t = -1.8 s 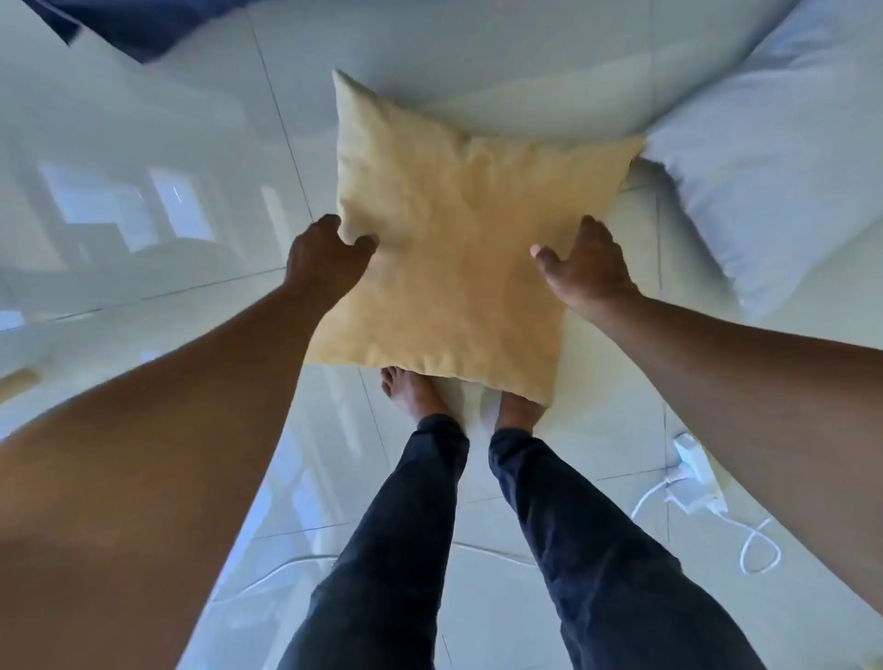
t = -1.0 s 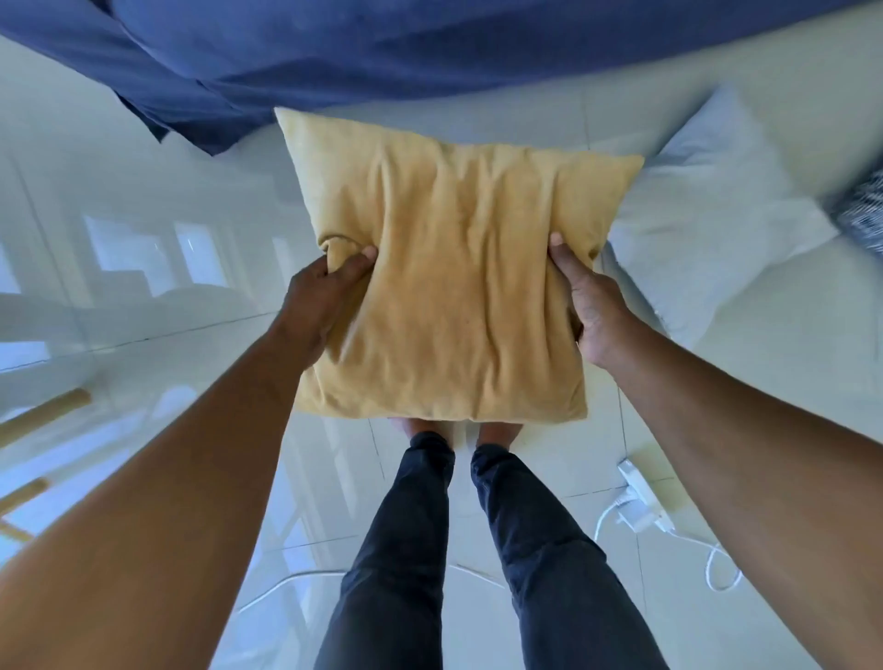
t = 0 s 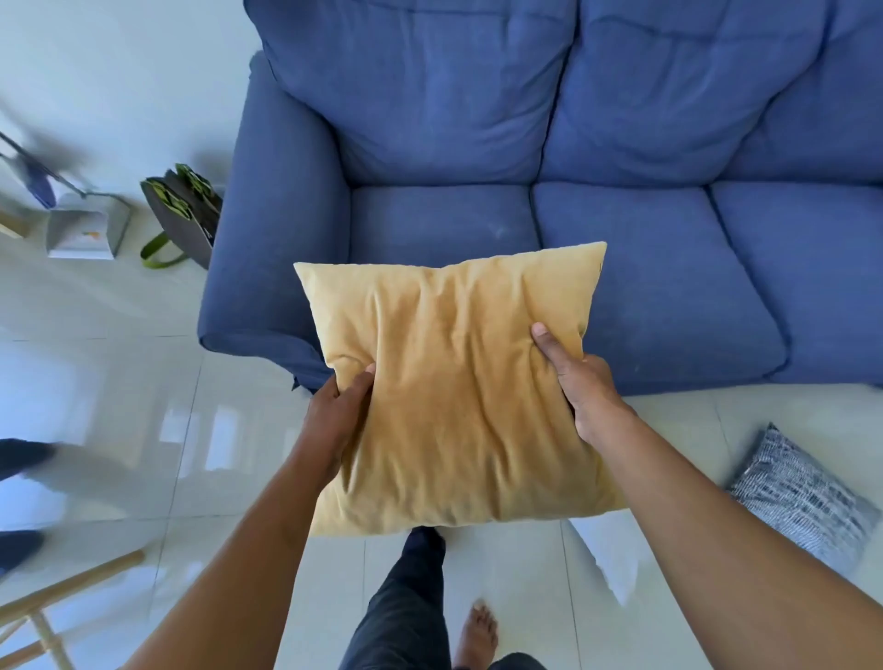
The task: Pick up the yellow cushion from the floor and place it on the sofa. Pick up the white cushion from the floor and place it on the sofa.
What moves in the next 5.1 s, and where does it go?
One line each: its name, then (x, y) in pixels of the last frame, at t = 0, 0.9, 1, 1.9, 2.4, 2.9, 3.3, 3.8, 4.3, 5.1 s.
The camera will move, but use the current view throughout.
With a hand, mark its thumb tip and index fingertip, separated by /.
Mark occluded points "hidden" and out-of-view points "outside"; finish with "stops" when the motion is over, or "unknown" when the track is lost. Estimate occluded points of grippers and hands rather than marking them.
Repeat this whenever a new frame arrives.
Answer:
yellow cushion: (459, 391) (457, 252) (456, 236) (445, 154) (442, 162) (437, 157) (439, 151) (430, 170) stops
left hand: (374, 363)/(368, 367) (397, 176)/(394, 195) (400, 163)/(396, 182) (394, 138)/(393, 129) (378, 147)/(373, 140) (350, 60)/(349, 61) (344, 36)/(342, 40) (371, 90)/(367, 107) (547, 181)/(545, 164) (715, 452)/(717, 423)
right hand: (531, 324)/(538, 354) (523, 148)/(527, 189) (518, 138)/(521, 175) (494, 139)/(504, 134) (504, 140)/(506, 137) (521, 58)/(527, 71) (530, 55)/(534, 58) (538, 89)/(551, 100) (628, 217)/(653, 223) (786, 544)/(807, 566)

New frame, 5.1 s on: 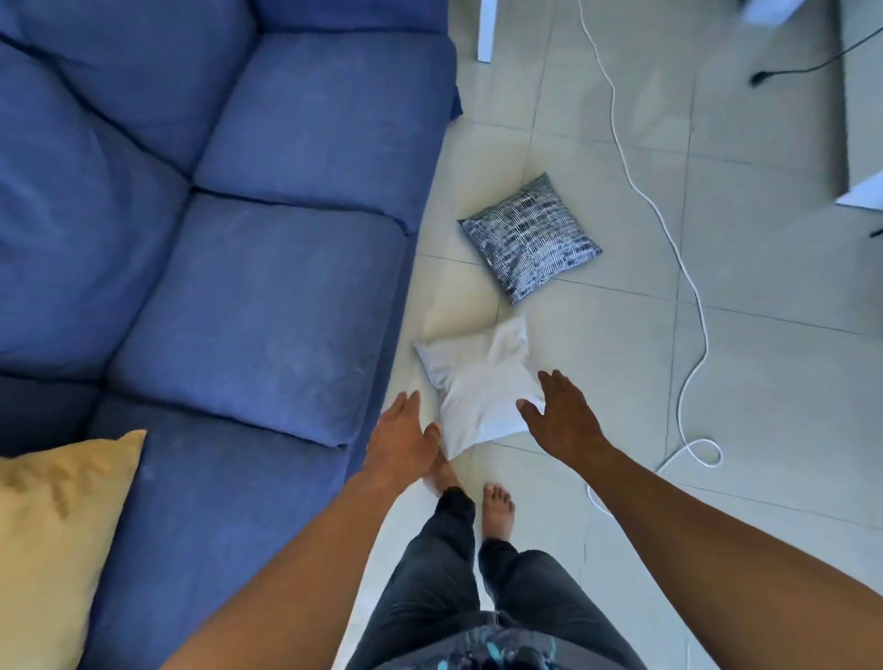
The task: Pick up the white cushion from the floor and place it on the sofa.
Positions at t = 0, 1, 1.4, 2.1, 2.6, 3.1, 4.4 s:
white cushion: (480, 384) (487, 378) (492, 359) (389, 266) (243, 259) (145, 253) (95, 255)
left hand: (434, 416)/(412, 385) (460, 372)/(450, 380) (458, 343)/(452, 347) (318, 258)/(313, 267) (129, 260)/(134, 274) (70, 269)/(43, 282) outside
right hand: (525, 395)/(547, 371) (507, 350)/(526, 363) (520, 326)/(525, 334) (404, 180)/(416, 197) (189, 154)/(213, 171) (84, 166)/(98, 163) (9, 89)/(58, 116)

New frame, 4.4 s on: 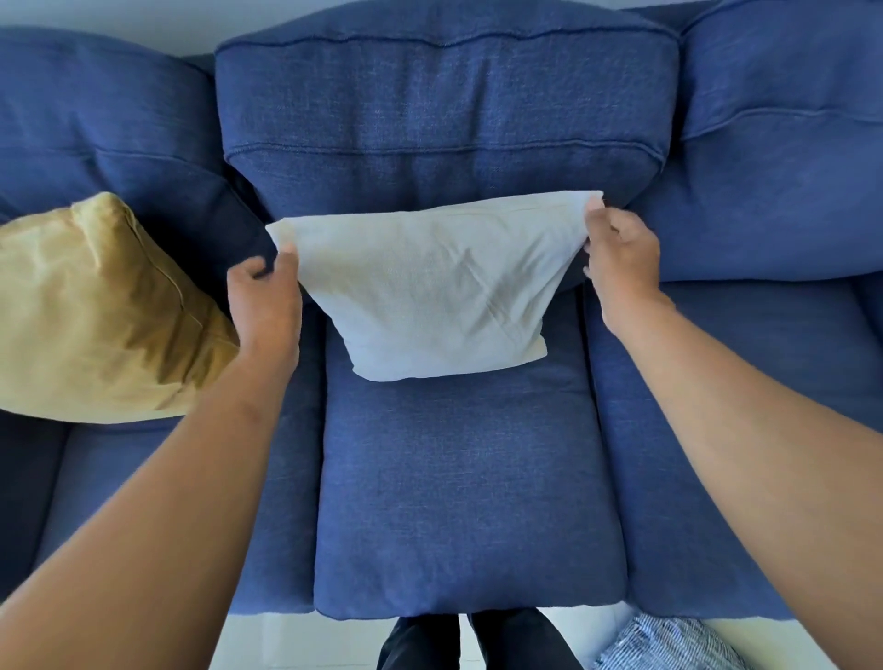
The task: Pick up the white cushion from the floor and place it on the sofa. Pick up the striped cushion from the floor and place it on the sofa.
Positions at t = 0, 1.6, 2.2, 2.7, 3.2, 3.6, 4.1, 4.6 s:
white cushion: (439, 283) hidden hidden hidden (422, 303) stops
black-and-white striped cushion: (669, 649) (669, 649) (667, 665) outside outside outside (851, 365) (787, 273)
left hand: (288, 255)/(293, 285) outside (679, 659)/(645, 627) outside outside outside (867, 390)/(861, 367) (801, 286)/(793, 276)
right hand: (592, 205)/(585, 237) outside outside outside outside outside outside outside

